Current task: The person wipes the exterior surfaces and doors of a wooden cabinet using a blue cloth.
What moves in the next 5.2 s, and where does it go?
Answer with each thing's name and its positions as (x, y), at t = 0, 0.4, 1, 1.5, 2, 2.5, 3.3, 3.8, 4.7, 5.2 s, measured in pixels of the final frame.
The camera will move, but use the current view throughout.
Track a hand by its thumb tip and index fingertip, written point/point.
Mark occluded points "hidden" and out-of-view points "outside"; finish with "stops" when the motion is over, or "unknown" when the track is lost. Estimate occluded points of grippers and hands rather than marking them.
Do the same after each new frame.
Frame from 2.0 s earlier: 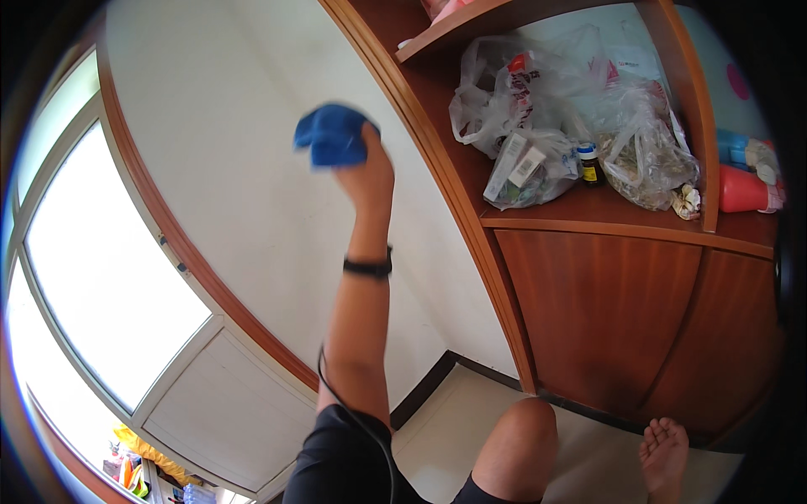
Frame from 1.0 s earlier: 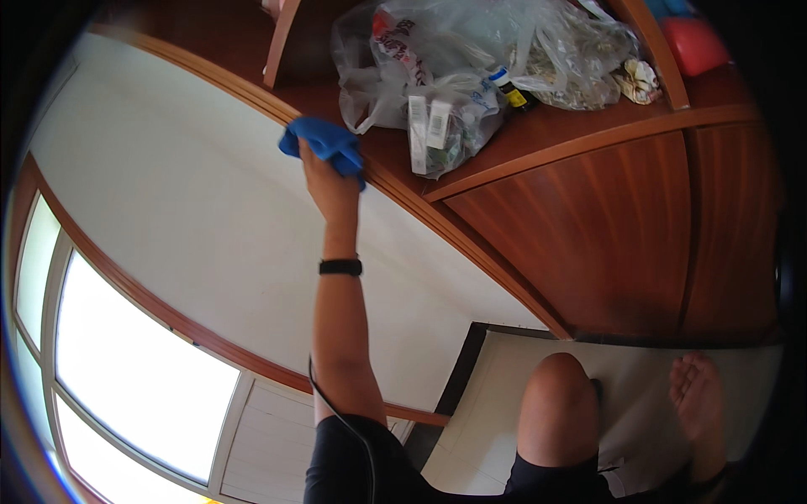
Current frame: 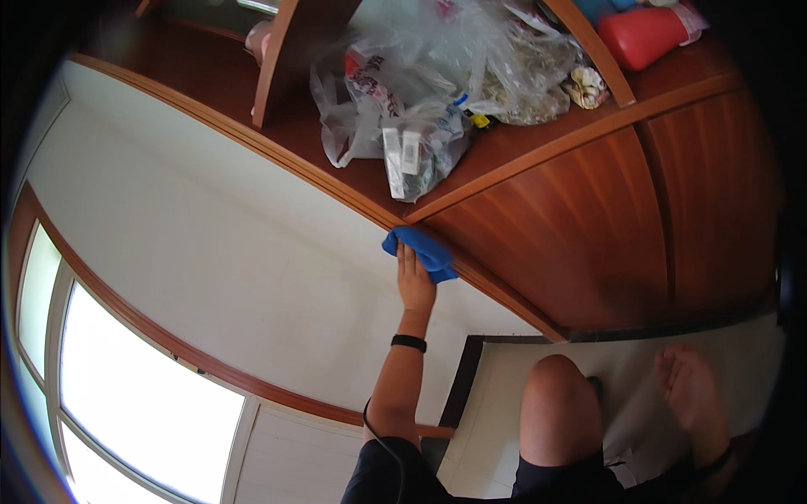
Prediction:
blue cloth: (422, 252) (309, 172) (483, 308) (650, 351) (756, 282) (715, 177) (719, 148) (708, 162) hidden (746, 155)
left hand: (424, 261)/(413, 237) (323, 179)/(303, 160) (482, 324)/(478, 304) (644, 318)/(656, 301) (653, 245)/(648, 238) (656, 227)/(653, 221) (625, 205)/(636, 204) (636, 209)/(647, 208) (638, 221)/(647, 227) (635, 221)/(643, 228)
right hand: (682, 349)/(678, 349) (671, 356)/(667, 359) (659, 365)/(654, 366) (706, 314)/(672, 309) unknown

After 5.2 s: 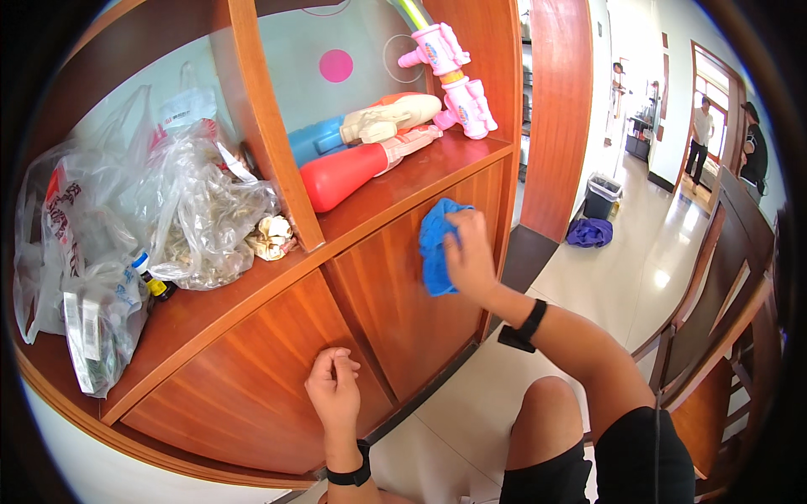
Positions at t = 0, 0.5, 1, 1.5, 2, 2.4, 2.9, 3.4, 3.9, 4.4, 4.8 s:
blue cloth: (439, 246) (430, 186) (505, 168) (435, 237) (393, 214) (435, 347) (439, 389) (237, 406) (356, 410) (329, 390) (352, 399)
left hand: (336, 350)/(346, 352) (334, 354)/(341, 353) (346, 352)/(352, 355) (358, 353)/(351, 344) (363, 353)/(353, 342) (362, 350)/(379, 339) (404, 375)/(434, 365) (270, 399)/(250, 392) (366, 430)/(376, 403) (354, 411)/(351, 381) (362, 421)/(364, 404)
right hand: (451, 236)/(450, 215) (433, 193)/(446, 176) (513, 154)/(519, 152) (452, 209)/(448, 181) (409, 205)/(402, 186) (440, 310)/(409, 311) (439, 346)/(414, 364) (470, 383)/(467, 391) (459, 398)/(458, 406) (478, 405)/(476, 409) (479, 403)/(475, 407)

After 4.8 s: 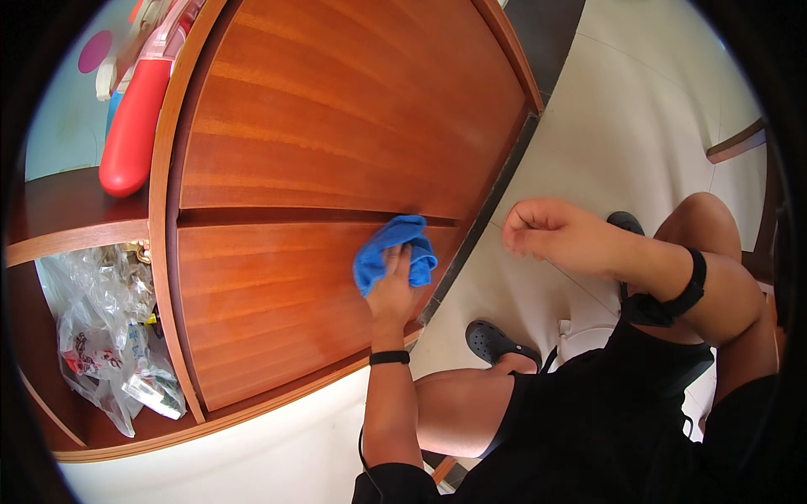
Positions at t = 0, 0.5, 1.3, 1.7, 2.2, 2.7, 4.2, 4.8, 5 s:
blue cloth: (393, 252) (254, 237) (348, 157) (438, 215) (302, 83) (437, 210) (469, 212) (465, 185) (467, 132)
left hand: (413, 272)/(409, 250) (288, 211)/(257, 199) (371, 175)/(365, 155) (448, 232)/(449, 220) (348, 116)/(361, 90) (442, 224)/(447, 202) (472, 218)/(474, 203) (474, 193)/(473, 182) (497, 154)/(497, 145)
right hand: (517, 243)/(513, 249) (523, 268)/(520, 278) (525, 121)/(519, 142) (509, 141)/(504, 162) (527, 92)/(521, 114) (569, 62)/(561, 79) (579, 64)/(565, 76) (585, 31)/(570, 30) (598, 34)/(579, 40)

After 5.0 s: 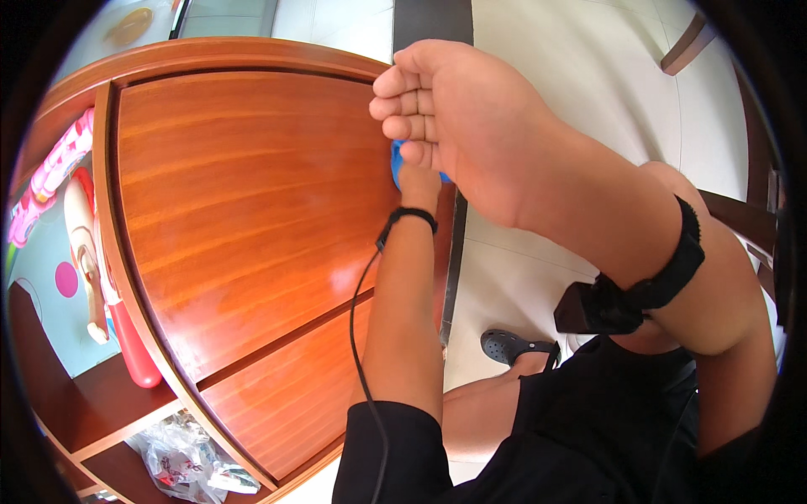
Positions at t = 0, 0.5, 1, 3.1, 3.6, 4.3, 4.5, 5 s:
blue cloth: (403, 164) (407, 149) (436, 286) (445, 249) hidden (208, 83) (180, 218) (120, 216)
left hand: (440, 173)/(438, 161) (422, 157)/(419, 146) (401, 269)/(418, 257) (358, 331)/(333, 328) (358, 331)/(331, 331) (371, 322)/(342, 317) (364, 326)/(340, 320) (366, 337)/(361, 330)
right hand: (408, 60)/(387, 90) (420, 30)/(398, 55) (400, 91)/(391, 119) (406, 183)/(393, 229) unknown

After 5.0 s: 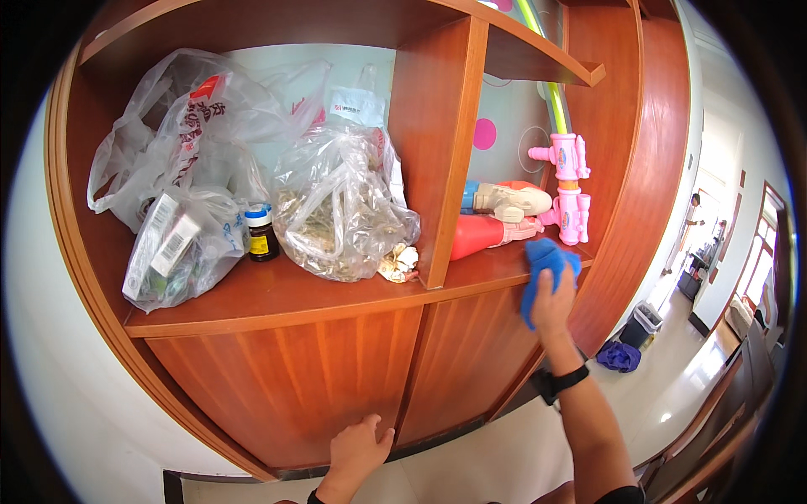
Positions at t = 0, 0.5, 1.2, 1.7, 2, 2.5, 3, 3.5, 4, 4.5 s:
blue cloth: (547, 275) (543, 268) (479, 287) (512, 287) (457, 293) (560, 271) (514, 288) (573, 274) (494, 297) (457, 380)
left hand: (390, 432)/(376, 423) (388, 432)/(376, 427) (406, 435)/(394, 434) (388, 434)/(376, 433) (384, 433)/(374, 431) (413, 386)/(419, 348) (355, 359)/(335, 300) (362, 361)/(334, 303) (350, 388)/(340, 327) (345, 397)/(335, 355)
right hand: (539, 272)/(549, 256) (543, 262)/(554, 250) (456, 294)/(473, 274) (509, 276)/(515, 259) (433, 299)/(460, 273) (555, 262)/(558, 251) (503, 292)/(510, 273) (575, 262)/(575, 253) (488, 302)/(495, 272) (511, 329)/(466, 321)

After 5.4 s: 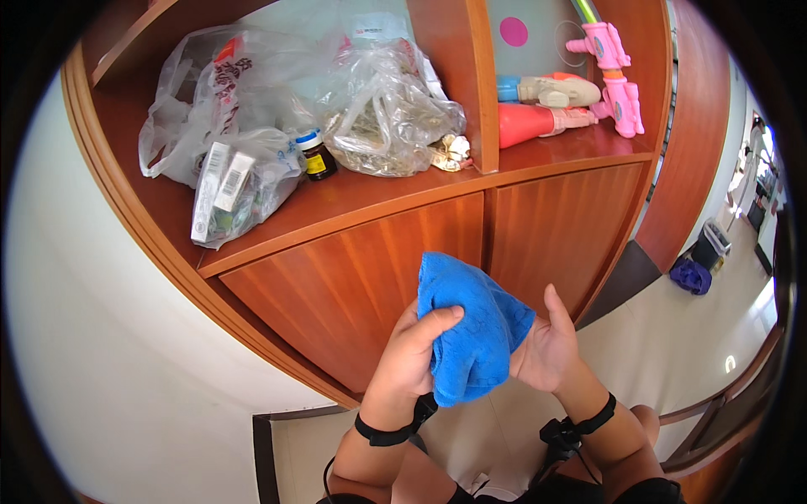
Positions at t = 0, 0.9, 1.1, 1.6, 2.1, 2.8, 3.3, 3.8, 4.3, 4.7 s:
blue cloth: (472, 328) (520, 322) (518, 333) (516, 319) (379, 311) (299, 235) (288, 229) (341, 213) (324, 277) (416, 245)
left hand: (456, 312)/(470, 289) (453, 313)/(481, 287) (429, 315)/(479, 298) (478, 297)/(485, 285) (396, 308)/(351, 279) (362, 222)/(354, 187) (312, 226)/(305, 205) (357, 223)/(357, 188) (352, 265)/(332, 244) (444, 260)/(456, 234)
right hand: (535, 289)/(481, 302) (584, 245)/(544, 248) (577, 246)/(537, 252) (550, 253)/(530, 256) (522, 314)/(425, 282) (511, 386)/(499, 388) (537, 400)/(531, 394) (536, 430)/(530, 417) (547, 429)/(544, 418) (540, 422)/(536, 412)

